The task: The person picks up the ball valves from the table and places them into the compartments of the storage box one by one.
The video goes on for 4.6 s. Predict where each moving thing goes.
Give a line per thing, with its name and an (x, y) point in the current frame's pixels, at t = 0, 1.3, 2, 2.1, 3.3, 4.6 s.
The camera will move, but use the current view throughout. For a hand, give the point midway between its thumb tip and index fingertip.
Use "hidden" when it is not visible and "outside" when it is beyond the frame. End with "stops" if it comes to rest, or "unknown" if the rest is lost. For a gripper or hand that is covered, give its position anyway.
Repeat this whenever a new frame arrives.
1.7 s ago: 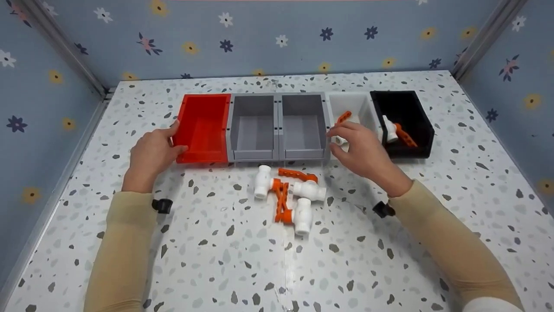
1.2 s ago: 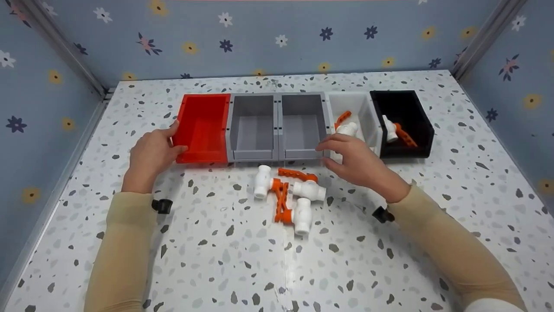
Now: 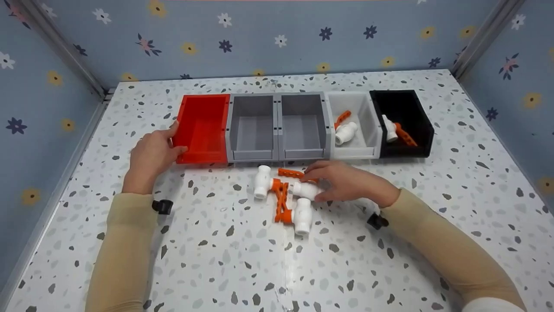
white ball valve with orange handle: (307, 188) (306, 187) (305, 187) (306, 186) (307, 182) (307, 153)
right hand: (301, 186) (300, 187) (300, 187) (299, 187) (303, 182) (301, 155)

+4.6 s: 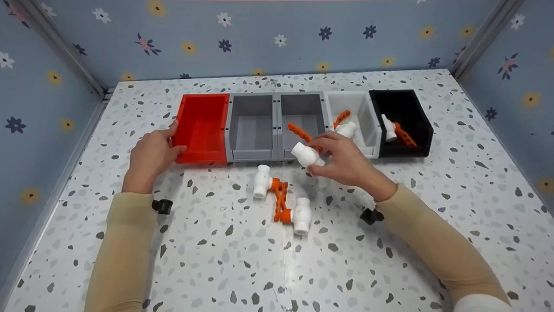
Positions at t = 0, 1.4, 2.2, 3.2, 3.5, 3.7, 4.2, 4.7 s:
white ball valve with orange handle: (306, 153) (298, 132) (296, 125) (292, 130) stops
right hand: (300, 155) (291, 132) (290, 125) (287, 131) (287, 133) (286, 133) (285, 132) (282, 129)

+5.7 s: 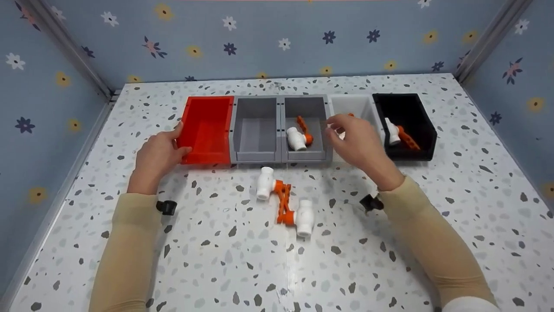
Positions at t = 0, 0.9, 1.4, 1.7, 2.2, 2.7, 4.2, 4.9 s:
left hand: (180, 132) (181, 132) (179, 132) (180, 131) (180, 132) (179, 131) (256, 169) (264, 185)
right hand: (320, 124) (400, 114) (418, 115) stops

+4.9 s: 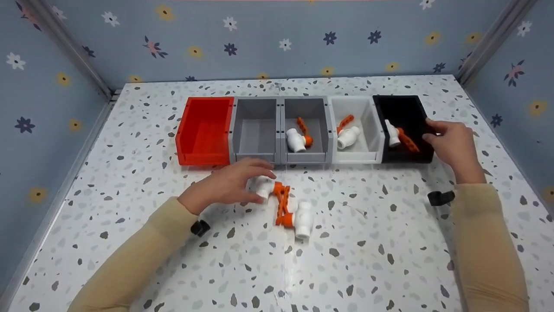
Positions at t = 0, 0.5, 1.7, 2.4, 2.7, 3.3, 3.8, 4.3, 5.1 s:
white ball valve with orange handle: (268, 186) (268, 187) (268, 187) (265, 181) (264, 176) (254, 148) (252, 133) (249, 124) (254, 122)
left hand: (263, 186) (265, 190) (266, 189) (263, 183) (262, 178) (253, 150) (251, 134) (249, 125) (252, 122)

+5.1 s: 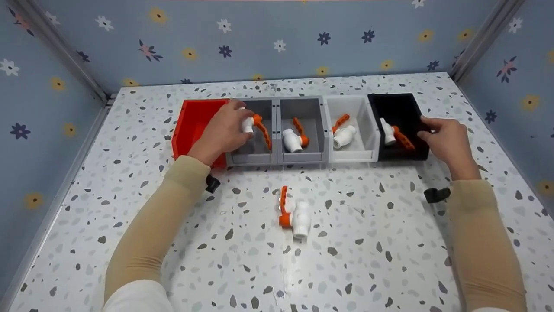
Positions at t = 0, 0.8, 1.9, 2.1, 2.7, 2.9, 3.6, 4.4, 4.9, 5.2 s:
left hand: (248, 124) (252, 130) (254, 127) (254, 127) (255, 127) (256, 128) (262, 136) (291, 186) (298, 213) (300, 221)

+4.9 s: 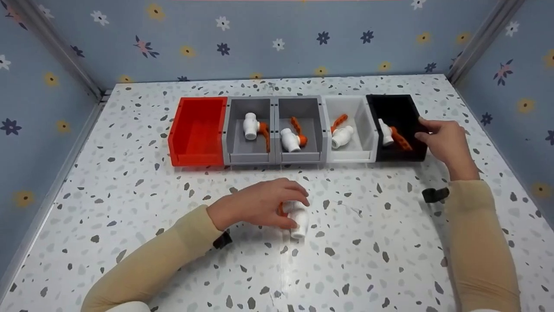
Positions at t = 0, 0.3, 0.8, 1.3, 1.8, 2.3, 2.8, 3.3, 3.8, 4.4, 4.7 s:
white ball valve with orange handle: (296, 220) (296, 220) (297, 222) (296, 221) (290, 218) (276, 203) (254, 181) (232, 160) (216, 145) (201, 133) (202, 133)
left hand: (296, 213) (297, 221) (297, 224) (295, 224) (289, 219) (276, 204) (254, 184) (231, 164) (217, 148) (202, 133) (203, 134)

